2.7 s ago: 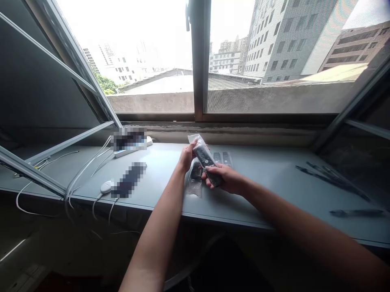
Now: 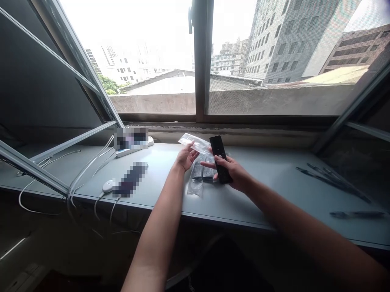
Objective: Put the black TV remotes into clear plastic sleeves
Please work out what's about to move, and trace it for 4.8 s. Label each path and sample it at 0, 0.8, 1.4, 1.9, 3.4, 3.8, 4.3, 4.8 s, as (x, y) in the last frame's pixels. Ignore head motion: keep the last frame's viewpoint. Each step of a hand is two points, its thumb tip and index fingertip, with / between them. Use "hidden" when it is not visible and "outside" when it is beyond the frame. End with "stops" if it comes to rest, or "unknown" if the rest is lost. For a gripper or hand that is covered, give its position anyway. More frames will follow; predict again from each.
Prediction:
clear plastic sleeve: (196, 146) (175, 159) (169, 167) stops
left hand: (193, 141)/(194, 140) (191, 153)/(183, 146) (183, 157)/(185, 153) (183, 158)/(187, 155) (197, 151)/(202, 150) stops
right hand: (214, 157)/(209, 151) (214, 158)/(208, 158) (215, 158)/(208, 157) (222, 152)/(213, 153) (223, 151)/(215, 152) (221, 152)/(217, 151) (221, 154)/(217, 152) (219, 154)/(216, 153)

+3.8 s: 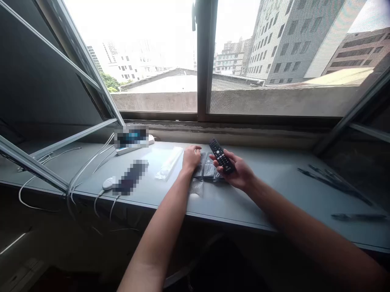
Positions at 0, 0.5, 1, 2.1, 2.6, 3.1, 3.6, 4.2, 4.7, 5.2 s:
black TV remote: (222, 157) (220, 157) (219, 158) (215, 168) (213, 158) (213, 159) (214, 166) (216, 156) (222, 161) (221, 162)
right hand: (223, 152)/(218, 151) (222, 153)/(218, 151) (220, 153)/(218, 152) (211, 168)/(212, 164) (211, 162)/(209, 159) (212, 160)/(210, 159) (212, 169)/(211, 162) (216, 157)/(213, 153) (218, 153)/(213, 156) (221, 152)/(208, 156)

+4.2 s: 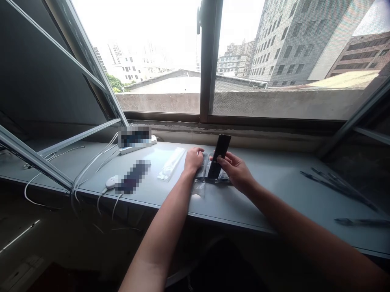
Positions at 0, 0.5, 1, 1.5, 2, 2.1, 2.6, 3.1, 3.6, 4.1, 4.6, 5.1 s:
black TV remote: (219, 157) (226, 162) (224, 163) (235, 152) (244, 165) (242, 167) (241, 167) (244, 165) stops
black TV remote: hidden hidden hidden (231, 167) (231, 167) (231, 167) (231, 167) (231, 167) (231, 167) (231, 167) (230, 163) (215, 160)
clear plastic sleeve: hidden hidden hidden (231, 169) (231, 169) (231, 169) (231, 169) (231, 169) (231, 169) (231, 169) (230, 162) (216, 161)
left hand: (200, 152)/(205, 151) (200, 152)/(205, 151) (200, 152)/(205, 151) (200, 153)/(205, 152) (200, 153)/(205, 153) (199, 153)/(204, 152) (200, 152)/(205, 152) (200, 152)/(205, 151) (200, 152)/(205, 151) (202, 152)/(207, 151) (205, 150)/(210, 150) (210, 143)/(210, 145)
right hand: (218, 158)/(215, 154) (220, 154)/(215, 157) (223, 154)/(210, 157) (233, 146)/(234, 149) (238, 158)/(241, 153) (237, 160)/(240, 153) (237, 159)/(237, 155) (231, 176)/(227, 160) (232, 183)/(229, 173) (230, 180)/(235, 178) (235, 159)/(239, 161) (221, 174)/(223, 178)

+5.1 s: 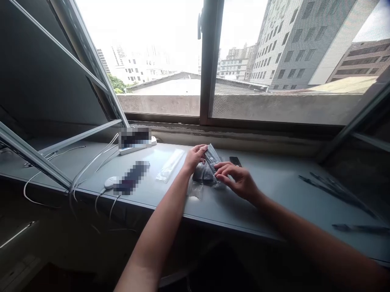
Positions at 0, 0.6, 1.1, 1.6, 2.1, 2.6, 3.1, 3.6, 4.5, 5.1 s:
black TV remote: (214, 162) (214, 165) (217, 169) (219, 171) (220, 173) (221, 175) (222, 176) (217, 169) (238, 165) (228, 177)
clear plastic sleeve: (214, 164) (217, 170) (220, 177) (221, 175) (219, 172) (216, 167) (213, 162) (204, 154) (191, 149) (210, 161)
left hand: (209, 145)/(209, 148) (207, 145)/(206, 148) (210, 148)/(210, 156) (211, 147)/(205, 158) (210, 147)/(207, 160) (211, 148)/(209, 160) (212, 148)/(209, 160) (199, 140)/(197, 150) (178, 142)/(183, 140) (212, 148)/(216, 153)
right hand: (219, 176)/(220, 180) (217, 172)/(214, 170) (216, 175)/(215, 179) (216, 174)/(215, 178) (216, 174)/(214, 178) (216, 174)/(211, 176) (216, 174)/(213, 176) (218, 173)/(214, 175) (228, 163)/(230, 166) (223, 173)/(208, 172)

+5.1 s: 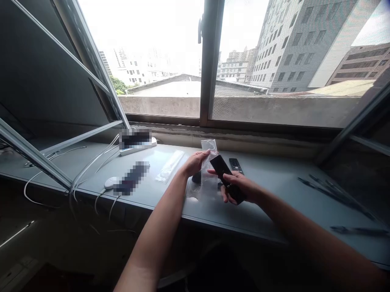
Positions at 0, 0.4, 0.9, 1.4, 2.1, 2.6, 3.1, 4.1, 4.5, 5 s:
black TV remote: (227, 178) (223, 186) (220, 191) (219, 197) (220, 189) (221, 190) (220, 192) (226, 167) (231, 166) (232, 170)
clear plastic sleeve: (210, 162) (207, 162) (207, 163) (203, 169) (211, 163) (185, 161) (175, 165) (168, 168) stops
left hand: (212, 149)/(216, 154) (207, 149)/(214, 151) (207, 149)/(212, 149) (198, 142)/(203, 145) (208, 150)/(207, 153) (185, 149)/(186, 148) (186, 157)/(176, 152) (198, 147)/(200, 143) (197, 151)/(200, 150) (200, 152)/(204, 152)
right hand: (222, 174)/(207, 174) (216, 186)/(204, 184) (214, 194)/(202, 190) (215, 204)/(201, 200) (214, 193)/(202, 188) (215, 193)/(204, 193) (215, 197)/(205, 197) (226, 164)/(223, 161) (230, 159)/(223, 160) (230, 159)/(219, 160)

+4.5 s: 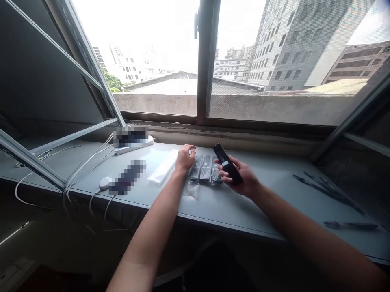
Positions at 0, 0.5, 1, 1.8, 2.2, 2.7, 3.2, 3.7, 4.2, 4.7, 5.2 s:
right hand: (226, 157)/(219, 158) (226, 157)/(216, 159) (226, 158)/(217, 160) (226, 161)/(220, 158) (220, 167)/(217, 158) (216, 172)/(217, 167) (222, 162)/(218, 160) (221, 163)/(218, 158) (217, 169)/(219, 164) (221, 163)/(226, 147) (223, 166)/(222, 158)

